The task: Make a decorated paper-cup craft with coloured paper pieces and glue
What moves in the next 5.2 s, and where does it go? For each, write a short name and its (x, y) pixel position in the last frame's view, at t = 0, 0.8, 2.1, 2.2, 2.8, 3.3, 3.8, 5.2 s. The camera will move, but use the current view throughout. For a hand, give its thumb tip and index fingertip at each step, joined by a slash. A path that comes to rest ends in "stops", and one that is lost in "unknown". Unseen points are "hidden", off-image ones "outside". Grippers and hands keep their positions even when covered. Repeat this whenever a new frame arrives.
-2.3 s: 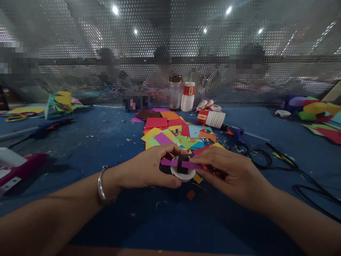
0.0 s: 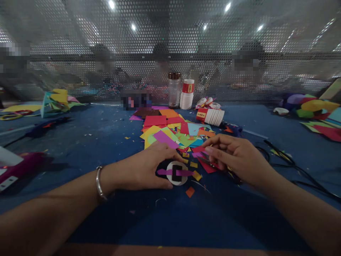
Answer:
purple paper rectangle: (165, 139) (166, 141) (167, 141) (166, 141) (159, 118) (161, 140) stops
dark scissors: (226, 169) (226, 169) (226, 169) (226, 169) (226, 169) (226, 169) (226, 169) (216, 166)
left hand: (174, 187)/(185, 166) (156, 130)/(158, 131) (159, 134)/(159, 134) (161, 138)/(159, 135) (151, 124)/(151, 122) (150, 138)/(151, 135) (152, 140)/(150, 138) unknown
right hand: (203, 148)/(203, 151) (216, 134)/(216, 135) (239, 130)/(240, 134) (237, 131)/(239, 135) (232, 131)/(233, 137) (230, 133)/(232, 138) (229, 133)/(233, 139) (212, 172)/(223, 170)

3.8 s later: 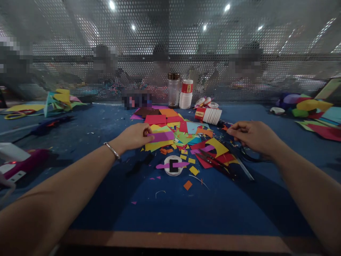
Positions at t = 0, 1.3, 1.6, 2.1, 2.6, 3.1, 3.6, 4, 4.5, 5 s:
red paper sheet: (156, 119) hidden (154, 103) (174, 118) (168, 121) (167, 122) (184, 131) (185, 134) (174, 121) (182, 162)
dark scissors: (218, 163) (212, 161) (215, 160) (214, 145) (225, 134) (223, 116) (209, 128) (210, 129) (215, 122) (223, 117)
right hand: (226, 131)/(229, 137) (209, 167)/(219, 165) (213, 165)/(220, 166) (214, 148)/(220, 153) (221, 132)/(227, 134) (216, 115)/(223, 117) (196, 128)/(206, 130) (195, 130)/(204, 131) (203, 124)/(212, 128) (214, 121)/(220, 124)

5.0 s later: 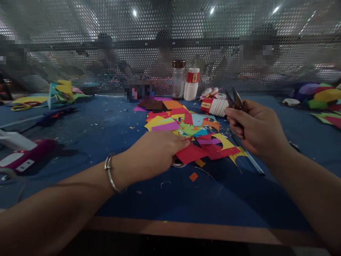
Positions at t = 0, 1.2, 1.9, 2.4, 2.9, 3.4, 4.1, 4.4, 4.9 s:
white paper cup base: (178, 162) (177, 126) (195, 140) (195, 141) (193, 143) (189, 140) stops
purple paper strip with black buckle: hidden (163, 132) (183, 151) (184, 152) (180, 156) stops
red paper sheet: (189, 153) (181, 118) (189, 131) (187, 135) (187, 133) (185, 129) (181, 133) (180, 134) (180, 137)
dark scissors: (237, 105) (227, 113) (210, 129) (207, 129) (209, 129) (207, 135) (204, 140) (203, 140) (201, 141)
left hand: (177, 155)/(193, 150) (174, 120)/(181, 126) (186, 130)/(201, 134) (183, 131)/(196, 132) (192, 138)/(197, 137) (187, 137)/(192, 137) (179, 130)/(192, 134) (180, 129)/(196, 135) (185, 131)/(198, 134)
right hand: (224, 111)/(231, 114) (214, 119)/(218, 120) (197, 133)/(200, 132) (197, 134)/(198, 133) (197, 132)/(200, 134) (192, 145)/(197, 133) (191, 151)/(189, 133) (191, 151)/(188, 133) (190, 153)/(186, 135)

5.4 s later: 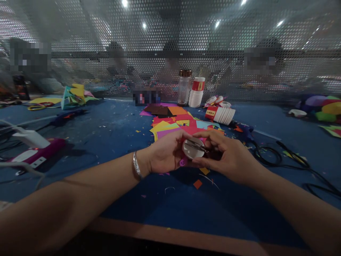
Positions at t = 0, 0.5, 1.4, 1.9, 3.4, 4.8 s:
white paper cup base: (193, 148) (194, 147) (193, 147) (190, 147) (177, 176) (176, 176)
purple paper strip with black buckle: (183, 162) (184, 162) (181, 161) (176, 159) (185, 189) (185, 189)
red paper sheet: (185, 141) (186, 141) (203, 140) (201, 143) (183, 198) (183, 198)
dark scissors: (205, 149) (206, 149) (220, 130) (225, 129) (217, 148) (225, 160)
left hand: (192, 140)/(204, 144) (189, 141)/(202, 143) (195, 149)/(203, 145) (194, 150)/(197, 148) (174, 180)/(189, 162) (175, 185)/(179, 163)
right hand: (194, 159)/(191, 140) (195, 158)/(192, 140) (205, 138)/(207, 129) (210, 130)/(211, 130) (212, 152)/(217, 152) (266, 155)/(268, 159)

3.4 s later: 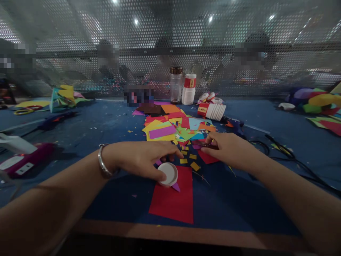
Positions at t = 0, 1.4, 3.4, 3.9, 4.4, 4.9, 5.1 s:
dark scissors: (208, 144) (215, 155) (215, 155) (215, 155) hidden hidden hidden
dark blue hot glue gun: (234, 124) (234, 124) hidden (212, 140) (206, 146) stops
left hand: (165, 178)/(180, 159) (165, 182)/(170, 161) (168, 184)/(171, 169) (164, 183)/(164, 169) (164, 183)/(164, 172) stops
right hand: (203, 148)/(208, 148) (253, 149)/(256, 152) unknown

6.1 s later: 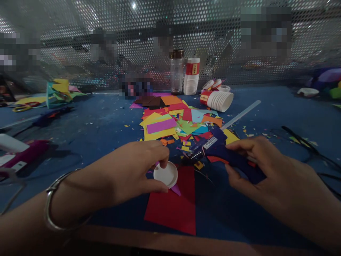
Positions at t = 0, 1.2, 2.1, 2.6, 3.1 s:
dark blue hot glue gun: (222, 148) (231, 161) (227, 146) (214, 142) (209, 140)
left hand: (163, 183)/(161, 171) (165, 187)/(162, 170) (164, 186)/(161, 170) (163, 188)/(163, 170) (164, 189)/(167, 163)
right hand: (227, 163)/(228, 152) (237, 182)/(237, 165) (229, 161)/(235, 150) (219, 156)/(219, 144) (215, 151)/(214, 141)

